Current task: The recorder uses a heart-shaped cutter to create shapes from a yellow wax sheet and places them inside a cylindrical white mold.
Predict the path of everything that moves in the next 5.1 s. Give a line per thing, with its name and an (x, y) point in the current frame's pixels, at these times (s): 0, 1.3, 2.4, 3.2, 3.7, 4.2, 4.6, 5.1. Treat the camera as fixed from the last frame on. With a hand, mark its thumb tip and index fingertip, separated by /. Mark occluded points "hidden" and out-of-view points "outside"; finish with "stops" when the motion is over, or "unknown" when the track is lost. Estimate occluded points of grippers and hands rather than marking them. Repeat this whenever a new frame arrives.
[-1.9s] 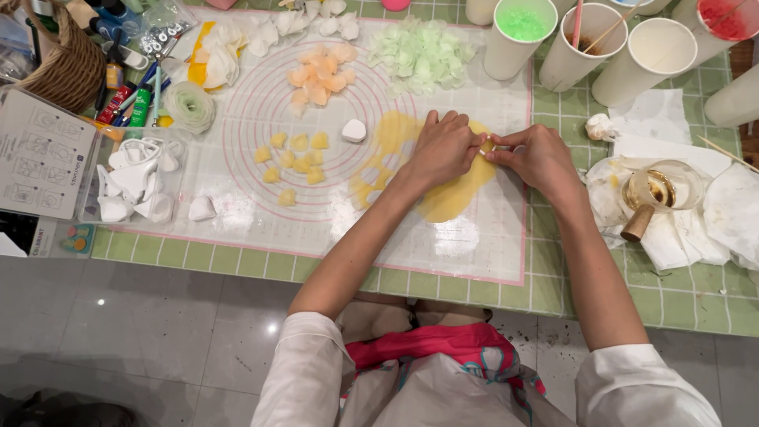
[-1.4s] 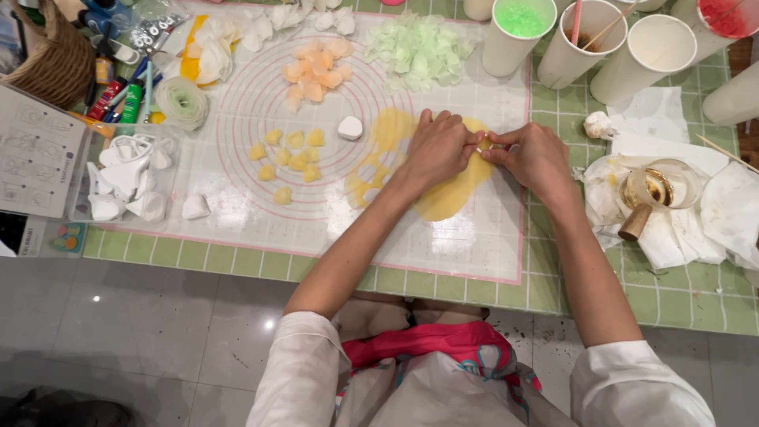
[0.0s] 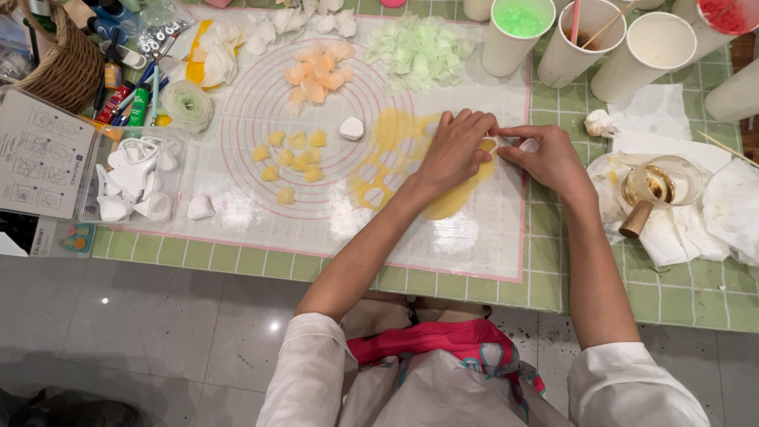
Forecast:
white heart-shaped cutter: (487, 146) (478, 123) (473, 136) (472, 141) (443, 115) (391, 129) stops
white mold base half: (528, 146) (527, 144) hidden (508, 149) (500, 153) (493, 153) (467, 153) (472, 141)
left hand: (488, 157)/(492, 137) (485, 129)/(484, 128) (476, 135)/(482, 130) (474, 137)/(469, 134) (441, 108)/(447, 103) (466, 129)/(463, 124) (464, 141)/(460, 142) (471, 137)/(461, 137)
right hand: (504, 152)/(500, 130) (492, 153)/(494, 119) (483, 146)/(484, 123) (487, 141)/(479, 138) (491, 127)/(485, 136) (481, 133)/(472, 139) (482, 137)/(464, 124) (488, 130)/(470, 124)

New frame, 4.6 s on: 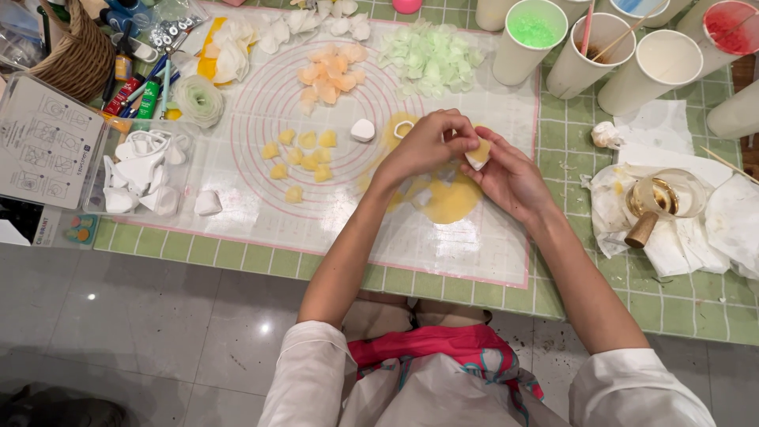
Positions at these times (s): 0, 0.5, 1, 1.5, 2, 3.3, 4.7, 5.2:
white mold base half: (477, 158) (482, 146) (480, 144) (471, 143) (478, 139) (496, 135) (497, 140) (493, 141)
white mold top half: (362, 129) (362, 129) (362, 129) (362, 129) (427, 114) (494, 130) (499, 130) (495, 136)
left hand: (475, 145)/(470, 146) (481, 142)/(472, 142) (483, 136)/(471, 131) (453, 126)/(452, 116) (433, 127)/(430, 98) (493, 147)/(487, 103) (493, 148)/(506, 109) (492, 139)/(499, 122)
right hand: (492, 142)/(475, 129) (499, 136)/(481, 129) (488, 144)/(480, 128) (489, 141)/(472, 130) (500, 135)/(479, 125) (513, 132)/(493, 113) (495, 146)/(502, 119) (492, 144)/(497, 126)

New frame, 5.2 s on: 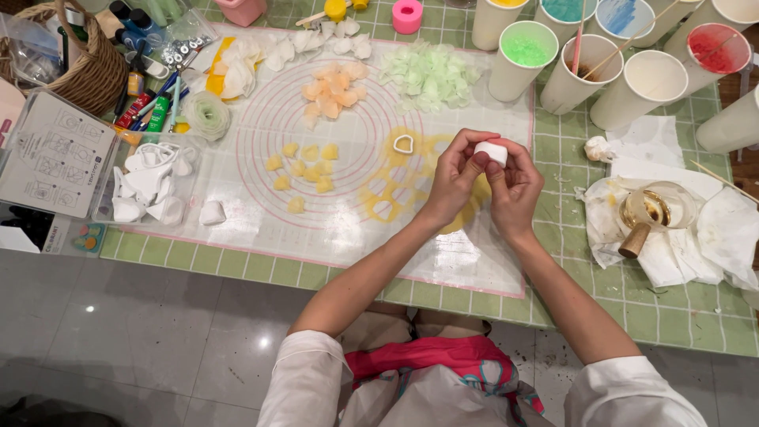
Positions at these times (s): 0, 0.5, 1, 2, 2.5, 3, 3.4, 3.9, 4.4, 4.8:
white mold base half: (490, 157) (486, 160) (484, 150) (482, 165) (496, 155) (498, 179) (502, 178) (502, 178) (507, 173) (507, 171)
white mold top half: (491, 151) (485, 154) (480, 147) (377, 152) stops
yellow wax petal: hidden hidden hidden (481, 164) (479, 155) (464, 156) (470, 156) (470, 154) (343, 150) (269, 183)
left hand: (488, 154)/(496, 138) (481, 148)/(489, 143) (480, 136)/(483, 114) (459, 142)/(463, 131) (476, 151)/(474, 145) (460, 146)/(461, 138) (467, 148)/(468, 147) (468, 148)/(469, 147) (345, 140)/(338, 139) (265, 178)/(261, 178)
right hand: (489, 159)/(493, 142) (481, 163)/(485, 142) (495, 152)/(482, 127) (503, 160)/(484, 158) (515, 145)/(490, 144) (470, 167)/(474, 157) (476, 163)/(480, 155) (476, 161)/(481, 155) (482, 160)/(485, 149) (483, 158)/(483, 151)

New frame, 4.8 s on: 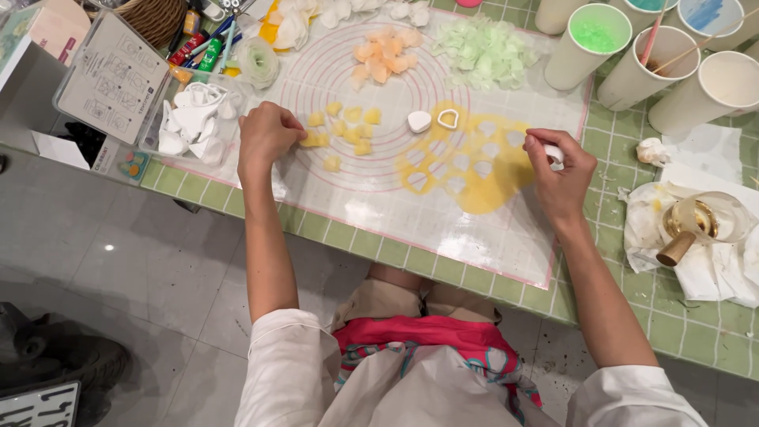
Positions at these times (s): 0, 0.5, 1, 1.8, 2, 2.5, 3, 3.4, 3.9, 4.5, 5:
white heart-shaped cutter: (448, 119) (448, 119) (458, 115) (518, 157) (520, 158) (518, 158) (517, 159) (517, 156) (519, 156) (517, 158) (514, 164)
white mold base half: (553, 155) (581, 144) (624, 138) (557, 160) (557, 163) stops
left hand: (303, 135)/(298, 135) (374, 115)/(370, 102) (456, 129)/(454, 109) (513, 173)/(519, 151) (514, 176)/(514, 152) (515, 176)/(516, 152) (514, 175)/(514, 154) (513, 171)/(514, 151) (517, 170)/(518, 150) (504, 169)/(519, 153) (504, 171)/(508, 166)
right hand: (530, 138)/(530, 131) (560, 124)/(559, 118) (610, 115)/(600, 114) (525, 170)/(530, 148) (528, 171)/(529, 148) (519, 173)/(524, 165) (515, 175)/(522, 166) (531, 167)/(527, 151) (524, 177)/(527, 155) stops

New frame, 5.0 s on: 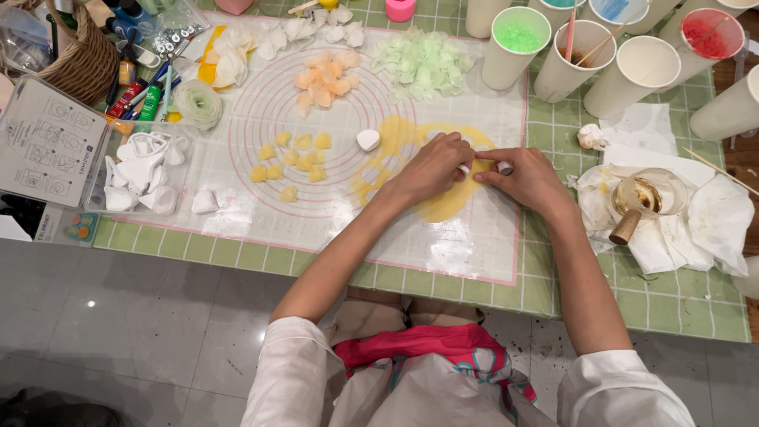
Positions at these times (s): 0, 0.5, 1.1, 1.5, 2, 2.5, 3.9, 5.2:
white heart-shaped cutter: (463, 170) (464, 168) (459, 156) (439, 133) (433, 134) (429, 139) hidden (386, 124)
white mold base half: (504, 167) (504, 167) (506, 166) (502, 155) (476, 151) (470, 158) (457, 148) (447, 147)
yellow wax petal: hidden hidden hidden hidden (435, 135) hidden (442, 138) (448, 147)
left hand: (458, 176)/(460, 171) (455, 175)/(460, 175) (464, 163)/(463, 157) (446, 130)/(454, 122) (437, 133)/(443, 125) (436, 139)/(446, 134) (437, 133)/(434, 134) (390, 125)/(387, 113)
right hand: (476, 180)/(477, 156) (475, 179)/(477, 158) (478, 180)/(476, 155) (471, 161)/(468, 130) (444, 145)/(444, 122) (435, 151)/(434, 130) (471, 135)/(446, 124) (459, 140)/(442, 132)

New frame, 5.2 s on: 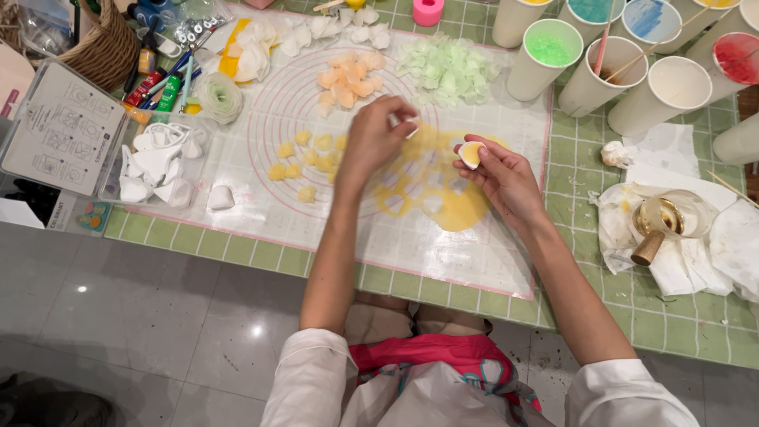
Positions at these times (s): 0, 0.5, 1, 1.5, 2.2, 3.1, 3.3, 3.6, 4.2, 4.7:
white mold base half: (471, 154) (473, 151) (493, 142) (495, 141) (491, 141) (491, 144) (489, 144) (492, 145) (490, 145) (486, 149)
white mold top half: hidden (430, 125) (484, 152) (483, 161) (481, 159) (478, 157) (478, 159) (477, 156) (467, 132) (473, 142)
yellow wax petal: (472, 154) (475, 149) (495, 140) (496, 139) (493, 140) (492, 142) (491, 142) (492, 142) (490, 143) (488, 147)
left hand: (415, 128)/(412, 115) (441, 143)/(435, 117) (498, 171)/(489, 137) (488, 180)/(490, 140) (487, 178)/(490, 141) (482, 177)/(488, 138) (483, 180)/(491, 137) (486, 176)/(483, 143) (479, 150)/(473, 111) (473, 148)/(473, 115)
right hand: (485, 148)/(466, 139) (492, 143)/(470, 136) (497, 145)/(485, 132) (500, 148)/(487, 127) (499, 148)/(484, 128) (511, 136)/(487, 130) (505, 139)/(486, 131) (511, 135)/(487, 132) (510, 136)/(486, 130) (504, 140)/(482, 133)

